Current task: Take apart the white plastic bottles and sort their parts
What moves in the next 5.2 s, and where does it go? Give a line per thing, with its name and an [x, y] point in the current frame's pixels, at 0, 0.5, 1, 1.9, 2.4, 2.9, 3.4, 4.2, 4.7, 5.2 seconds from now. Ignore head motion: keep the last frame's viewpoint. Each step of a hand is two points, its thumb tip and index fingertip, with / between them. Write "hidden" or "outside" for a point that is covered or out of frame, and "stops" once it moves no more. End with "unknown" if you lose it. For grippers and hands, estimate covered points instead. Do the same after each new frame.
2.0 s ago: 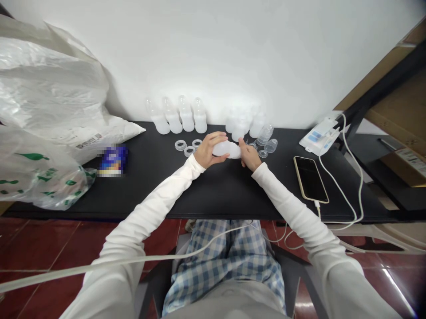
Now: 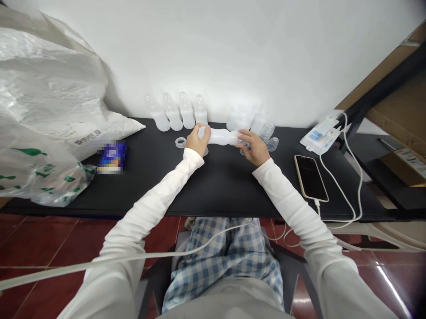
white plastic bottle body: [216, 136] [216, 136] [225, 128] [237, 118] stops
clear dome cap: [242, 139] [252, 142] [271, 132] [291, 125] [296, 125] [285, 128] [246, 143] [233, 144] [239, 144] [257, 134]
white screw ring: [234, 138] [243, 139] [264, 125] [284, 121] [289, 120] [279, 126] [236, 141] [224, 143] [227, 142] [220, 143]
clear silicone nipple: hidden hidden hidden hidden hidden hidden [242, 142] [230, 143] [233, 142] [227, 144]
right hand: [237, 144]/[235, 138] [241, 145]/[244, 149] [261, 132]/[274, 125] [279, 127]/[294, 121] [291, 125]/[303, 119] [278, 125]/[287, 118] [238, 140]/[246, 142] [234, 149]/[228, 148] [231, 147]/[232, 138] [250, 138]/[244, 134]

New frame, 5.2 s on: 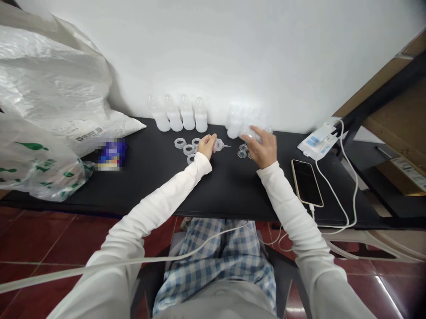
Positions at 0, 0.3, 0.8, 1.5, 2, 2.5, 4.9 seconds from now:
white plastic bottle body: [201, 121] [201, 121] [201, 121] [201, 121] [201, 121] [201, 121] [224, 149]
clear dome cap: [254, 137] [286, 132] [274, 145] stops
clear dome cap: [200, 103] [200, 103] [200, 103] [200, 103] [200, 103] [200, 103] [248, 151]
white screw ring: [218, 144] [219, 139] [222, 140] [231, 147] [218, 146] [213, 147] hidden
white screw ring: [200, 110] [200, 110] [200, 110] [200, 110] [200, 110] [200, 110] [242, 151]
clear silicone nipple: [225, 146] [226, 139] [228, 140] [237, 148] [238, 143] [233, 149] hidden
left hand: [218, 130]/[211, 145] [219, 130]/[215, 141] [223, 135]/[218, 139] [233, 144]/[232, 141] [218, 142]/[217, 141] [217, 150]/[213, 148] [225, 149]/[218, 140]
right hand: [247, 141]/[241, 136] [278, 129]/[287, 123] [269, 137]/[279, 138] [235, 151]/[234, 148] [240, 146]/[237, 141] [237, 151]/[232, 146] [251, 140]/[250, 151]

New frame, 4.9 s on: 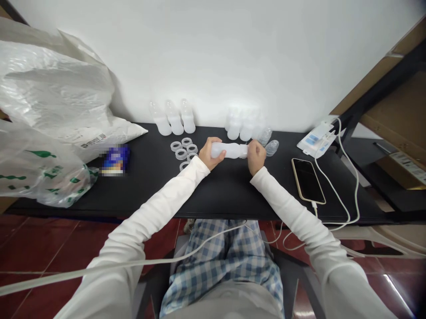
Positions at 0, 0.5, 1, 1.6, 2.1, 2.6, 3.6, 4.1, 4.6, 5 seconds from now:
white plastic bottle body: [226, 151] [218, 147] [222, 147] [221, 150] [217, 148] [219, 148] [219, 149] [218, 147] [216, 145] [229, 151]
clear dome cap: [249, 152] [242, 146] [243, 148] [245, 152] [241, 148] [242, 152] [251, 150] [280, 136] [278, 138] [276, 143]
white screw ring: [243, 152] [233, 146] [235, 147] [235, 152] [233, 147] [234, 151] [235, 148] [232, 144] [230, 140] [242, 152]
clear silicone nipple: hidden [239, 146] [241, 148] [241, 151] hidden hidden [241, 148] [239, 143] [237, 137] hidden
right hand: [252, 141]/[250, 152] [234, 152]/[235, 142] [234, 153]/[235, 140] [235, 150]/[240, 149] [237, 151]/[231, 147] [230, 159]/[230, 144] [241, 152]/[245, 141] [269, 133]/[280, 131] [270, 131]/[272, 128] [240, 146]/[239, 148]

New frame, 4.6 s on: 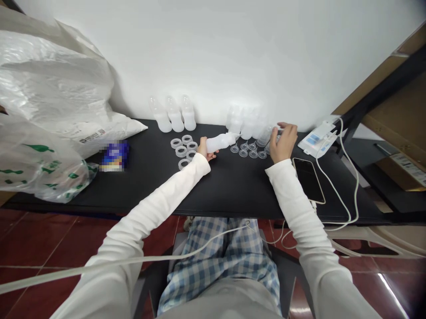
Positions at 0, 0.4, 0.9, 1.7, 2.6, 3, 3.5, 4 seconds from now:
white plastic bottle body: [217, 143] [230, 150] [226, 150] [226, 148] [221, 146] [220, 144] [219, 130] [223, 121]
white screw ring: [231, 138] [243, 150] [240, 151] [243, 148] [237, 146] [244, 142] [261, 132] [261, 141]
clear silicone nipple: [238, 136] hidden hidden hidden [244, 147] [249, 143] [265, 138] [263, 142]
left hand: [206, 137]/[214, 142] [221, 138]/[221, 144] [214, 135]/[220, 150] [219, 142]/[216, 138] [206, 132]/[215, 144] [204, 133]/[212, 141] [221, 141]/[213, 133] [219, 138]/[218, 129]
right hand: [271, 130]/[274, 126] [241, 144]/[240, 147] [235, 147]/[237, 144] [242, 146]/[239, 144] [233, 152]/[236, 140] [245, 145]/[240, 140] [254, 136]/[266, 124] [249, 137]/[258, 133]

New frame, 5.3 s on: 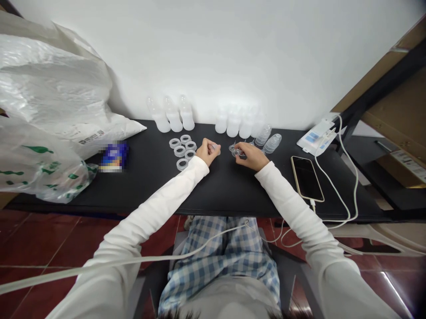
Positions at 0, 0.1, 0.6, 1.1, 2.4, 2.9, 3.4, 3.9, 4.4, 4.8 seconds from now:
white plastic bottle body: [187, 119] [187, 119] [187, 119] [187, 114] [235, 148] [224, 152] [225, 153] [218, 156] [218, 150] [220, 152]
clear dome cap: [183, 101] [183, 101] [183, 101] [183, 100] [256, 147] [246, 154] [243, 153] [238, 159] [237, 152] [238, 154]
white screw ring: [216, 148] [217, 151] [200, 143] [197, 146] [197, 146] [197, 146] [197, 146] hidden hidden hidden
white screw ring: [185, 109] [185, 109] [185, 109] hidden [249, 148] [236, 154] [235, 154] [230, 158] [230, 151] [231, 153]
left hand: [221, 146]/[213, 147] [222, 152]/[214, 148] [204, 151]/[205, 145] [193, 116]/[171, 96] [238, 158]/[236, 141] [225, 141]/[225, 144] [224, 141]/[220, 148] [224, 142]/[220, 151] [218, 140]/[215, 146] [219, 137]/[217, 145]
right hand: [236, 156]/[233, 151] [237, 157]/[234, 153] [235, 159]/[234, 154] [238, 147]/[236, 148] [254, 136]/[250, 145] [246, 145]/[249, 158] [236, 144]/[234, 150] [224, 165]/[224, 153] [228, 154]/[227, 145] [231, 152]/[229, 146]

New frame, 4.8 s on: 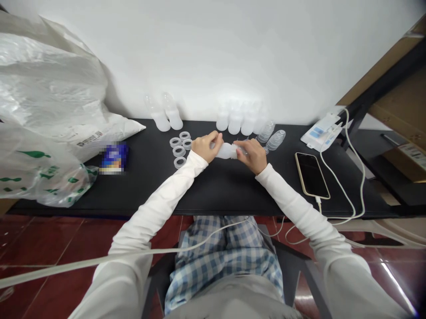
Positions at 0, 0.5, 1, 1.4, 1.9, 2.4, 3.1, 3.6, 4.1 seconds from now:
white plastic bottle body: [222, 151] [216, 153] [219, 148] [216, 145] [215, 146] [211, 143] [210, 139] [218, 147] [228, 149]
clear dome cap: [242, 152] [237, 156] [240, 151] [235, 148] [236, 149] [237, 146] [282, 133] stops
white screw ring: [234, 152] [229, 155] [232, 150] [227, 147] [227, 148] [223, 145] [222, 139] [229, 148] [240, 149]
left hand: [221, 135]/[219, 144] [218, 134]/[215, 145] [217, 140]/[216, 144] [212, 132]/[211, 139] [213, 134]/[210, 140] [207, 130]/[206, 137] [205, 129]/[204, 136] [214, 135]/[212, 141] [225, 137]/[223, 141]
right hand: [234, 150]/[231, 144] [226, 165]/[222, 151] [232, 153]/[231, 144] [229, 157]/[228, 140] [229, 156]/[229, 143] [239, 147]/[235, 143] [274, 134]/[285, 128] [231, 144]/[233, 137] [238, 140]/[236, 147]

